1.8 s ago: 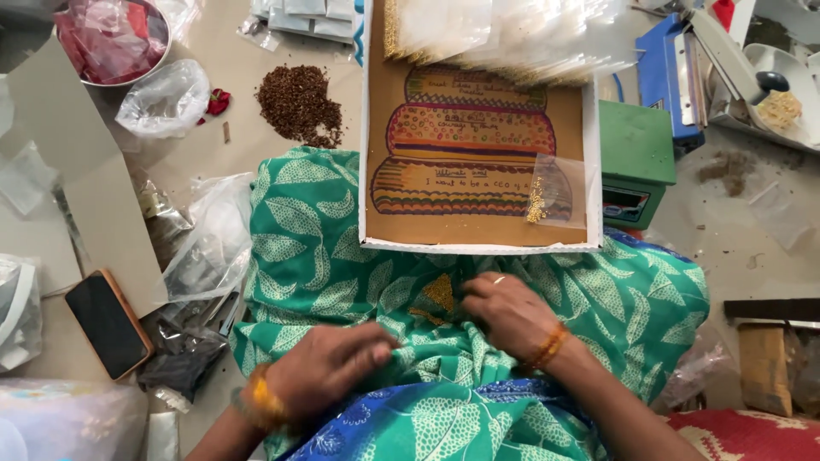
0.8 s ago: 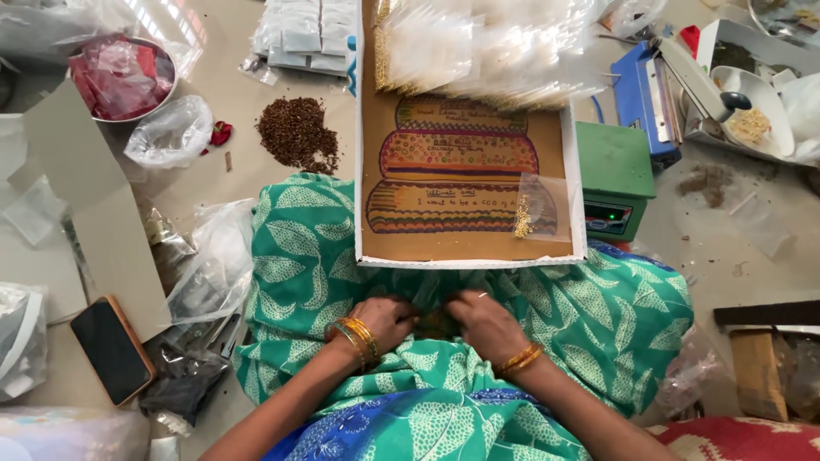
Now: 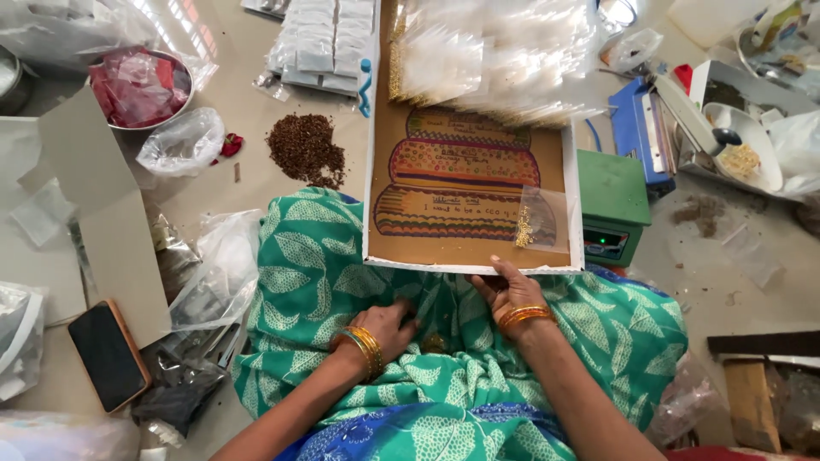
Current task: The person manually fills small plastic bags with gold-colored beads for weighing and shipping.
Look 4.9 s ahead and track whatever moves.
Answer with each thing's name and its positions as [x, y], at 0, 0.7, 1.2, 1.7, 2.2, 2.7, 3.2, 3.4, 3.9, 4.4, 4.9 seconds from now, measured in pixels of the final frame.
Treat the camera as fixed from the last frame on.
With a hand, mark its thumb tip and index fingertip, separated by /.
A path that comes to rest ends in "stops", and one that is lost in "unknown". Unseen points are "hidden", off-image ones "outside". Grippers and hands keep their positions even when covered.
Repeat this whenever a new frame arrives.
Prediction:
left hand: [416, 323]/[408, 313] [454, 289]/[458, 281] [448, 296]/[454, 292] [454, 292]/[436, 278] [449, 305]/[442, 279] [449, 305]/[439, 282] [432, 291]/[433, 285] [433, 286]/[433, 277] [460, 261]/[467, 246] [463, 212]/[460, 203] [415, 358]/[449, 339]
right hand: [495, 259]/[496, 257] [484, 295]/[484, 284] [457, 282]/[457, 275] [457, 281]/[459, 275] [456, 276]/[454, 256] [459, 281]/[453, 264] [479, 301]/[482, 294] [499, 298]/[502, 293] [480, 283]/[481, 269] [460, 308]/[454, 301] [488, 380]/[478, 366]

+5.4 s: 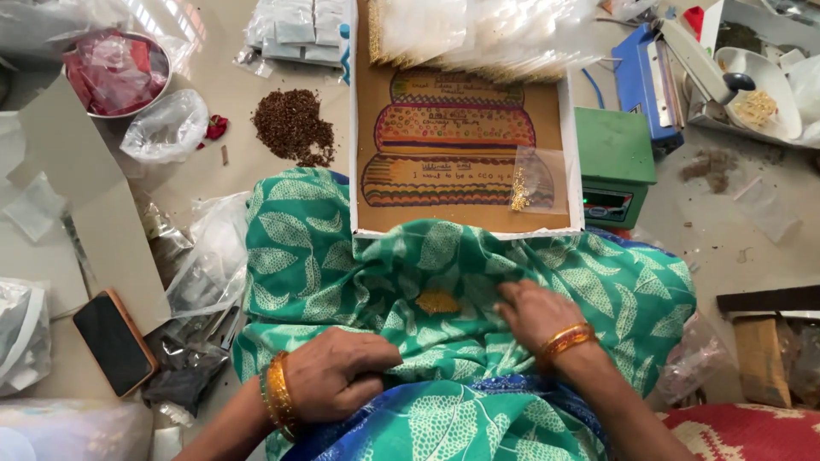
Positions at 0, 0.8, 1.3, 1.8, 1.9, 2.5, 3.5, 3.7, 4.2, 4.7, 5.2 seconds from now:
small clear plastic bag with gold beads: [538, 181] [538, 181] [538, 181] [538, 181] [538, 181] [538, 181] [538, 181] [538, 181] [538, 181] [532, 196] [533, 198]
left hand: [377, 386]/[385, 368] [418, 313]/[427, 292] [410, 341]/[393, 272] [413, 291]/[419, 280] [415, 278]/[422, 270] [410, 242]/[406, 235] [447, 180]/[443, 172] [427, 183]/[425, 173] [439, 290]/[449, 284] [403, 306]/[393, 303] [384, 301]/[379, 297]
right hand: [498, 306]/[503, 296] [564, 191]/[573, 188] [455, 279]/[448, 274] [553, 201]/[559, 198] [507, 238]/[510, 232] [478, 248]/[479, 241] [469, 257]/[465, 249] [555, 190]/[562, 188] [555, 183]/[567, 139] [556, 178]/[571, 159] [545, 204]/[570, 185]

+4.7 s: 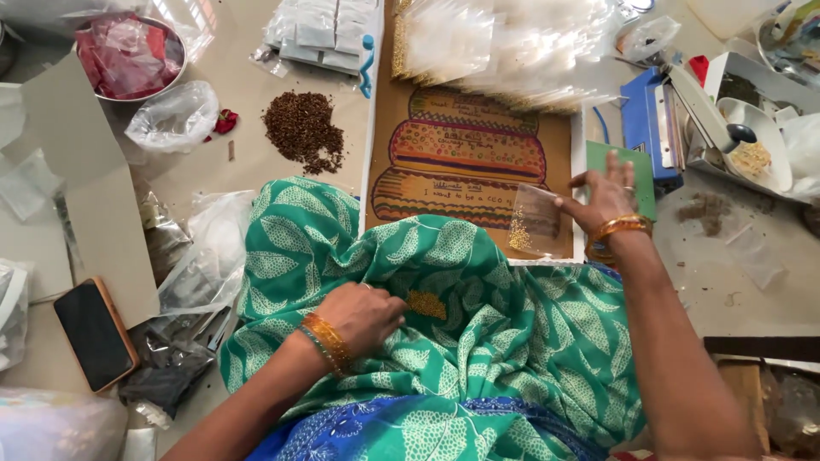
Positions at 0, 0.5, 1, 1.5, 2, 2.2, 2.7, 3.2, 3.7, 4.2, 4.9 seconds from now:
small clear plastic bag with gold beads: [536, 220] [538, 225] [496, 238] [413, 288] [378, 283] [391, 291] [398, 294] [395, 296] [402, 292] [392, 284] [400, 289]
left hand: [401, 322]/[389, 318] [384, 318]/[378, 312] [427, 248]/[442, 240] [372, 230]/[411, 260] [331, 250]/[362, 273] [345, 256]/[377, 276] [351, 260]/[380, 278] [349, 261]/[381, 279] [362, 268]/[403, 278] [350, 266]/[389, 277] [356, 273]/[393, 283]
right hand: [560, 205]/[576, 187] [549, 231]/[575, 213] [518, 239]/[528, 206] [427, 296]/[424, 261] [434, 298]/[431, 285] [423, 305]/[417, 279] [429, 300]/[428, 289] [443, 289]/[443, 280] [428, 275]/[419, 264] [446, 308]/[446, 304] [453, 298]/[451, 286]

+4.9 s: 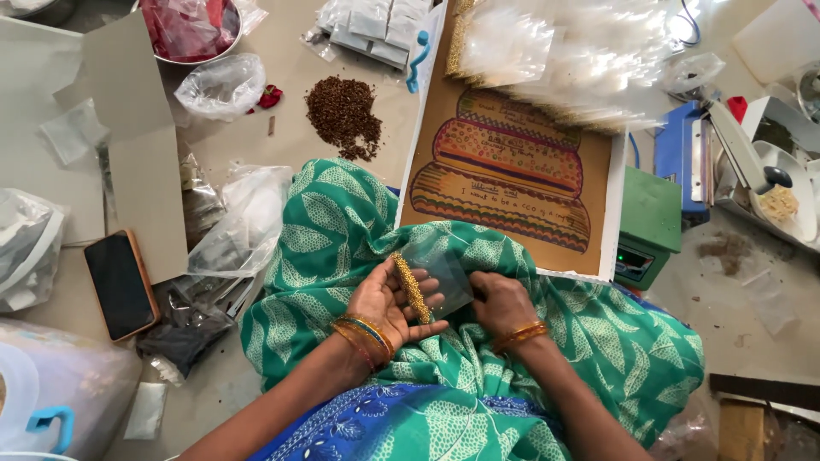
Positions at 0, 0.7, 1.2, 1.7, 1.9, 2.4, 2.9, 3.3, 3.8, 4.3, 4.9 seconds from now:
small clear plastic bag with gold beads: [432, 279] [458, 295] [606, 210] stops
small clear plastic bag: hidden hidden hidden hidden hidden hidden [220, 241] [480, 301] [486, 303] [491, 310] [495, 303]
left hand: [387, 259]/[420, 274] [434, 280]/[454, 285] [368, 269]/[377, 276] [242, 242]/[246, 229] [256, 222]/[264, 205] [263, 214]/[259, 216] [241, 255]/[241, 247] [465, 297]/[479, 295] [472, 299]/[466, 293] [490, 330]/[488, 303] [484, 316]/[483, 316]
right hand: [475, 297]/[474, 285] [473, 275]/[456, 253] [615, 200]/[617, 186] [658, 327]/[670, 326] [650, 332]/[660, 329] [642, 323]/[651, 319] [631, 313]/[643, 306] [512, 303]/[494, 282] [500, 323]/[505, 317] [501, 326]/[523, 321] [472, 352]/[482, 322]

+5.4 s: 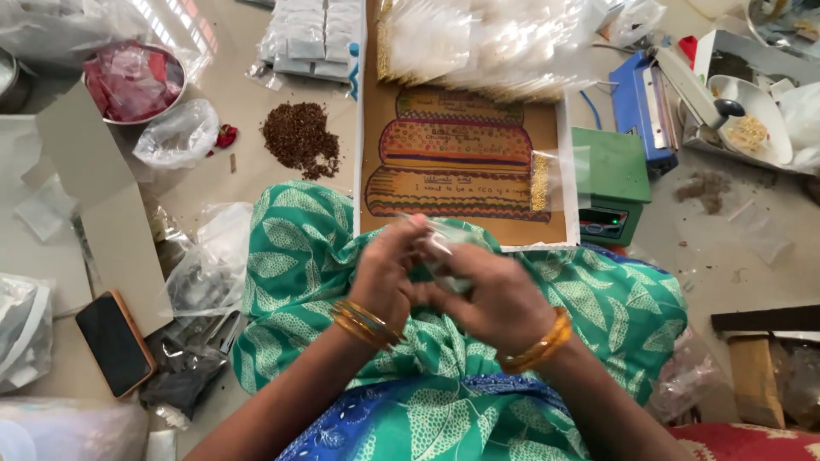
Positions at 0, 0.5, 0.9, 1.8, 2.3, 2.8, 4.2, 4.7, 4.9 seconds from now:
small clear plastic bag: [442, 246] [421, 267] [404, 297] [387, 304] [388, 306] [395, 296] [540, 187] stops
left hand: [414, 224]/[425, 227] [389, 230]/[408, 243] [367, 261]/[386, 280] [350, 270]/[370, 294] [349, 270]/[372, 296] [360, 268]/[395, 292] [395, 296]/[383, 293] [401, 292]/[388, 288] [390, 292]/[378, 285]
right hand: [431, 294]/[434, 245] [419, 303]/[415, 268] [455, 290]/[451, 286] [436, 299]/[433, 285] [443, 291]/[441, 280] [390, 301]/[392, 288] [445, 318]/[437, 311] [454, 288]/[451, 285] [475, 293]/[468, 286]

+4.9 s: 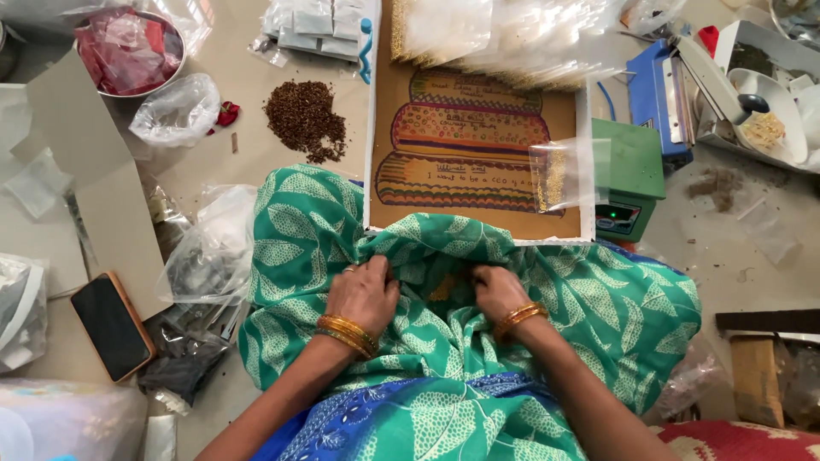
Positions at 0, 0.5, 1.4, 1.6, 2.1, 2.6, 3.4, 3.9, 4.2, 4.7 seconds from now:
small heap of gold beads: [443, 289] [443, 289] hidden hidden hidden hidden [470, 279] [485, 284] [494, 305] [488, 298]
left hand: [397, 282]/[385, 275] [414, 308]/[415, 309] [471, 289]/[484, 283] [486, 288]/[499, 282] [484, 300]/[498, 292] [347, 341]/[350, 336] [432, 367]/[463, 350] [440, 288]/[415, 269] [427, 269]/[426, 275] [435, 271]/[422, 259]
right hand: [482, 284]/[474, 276] [451, 285]/[448, 277] [455, 296]/[457, 280] [461, 288]/[453, 281] [451, 285]/[440, 282] [445, 278]/[432, 284] [468, 262]/[456, 263] [486, 266]/[473, 268] [492, 286]/[476, 294] [485, 284]/[472, 285]

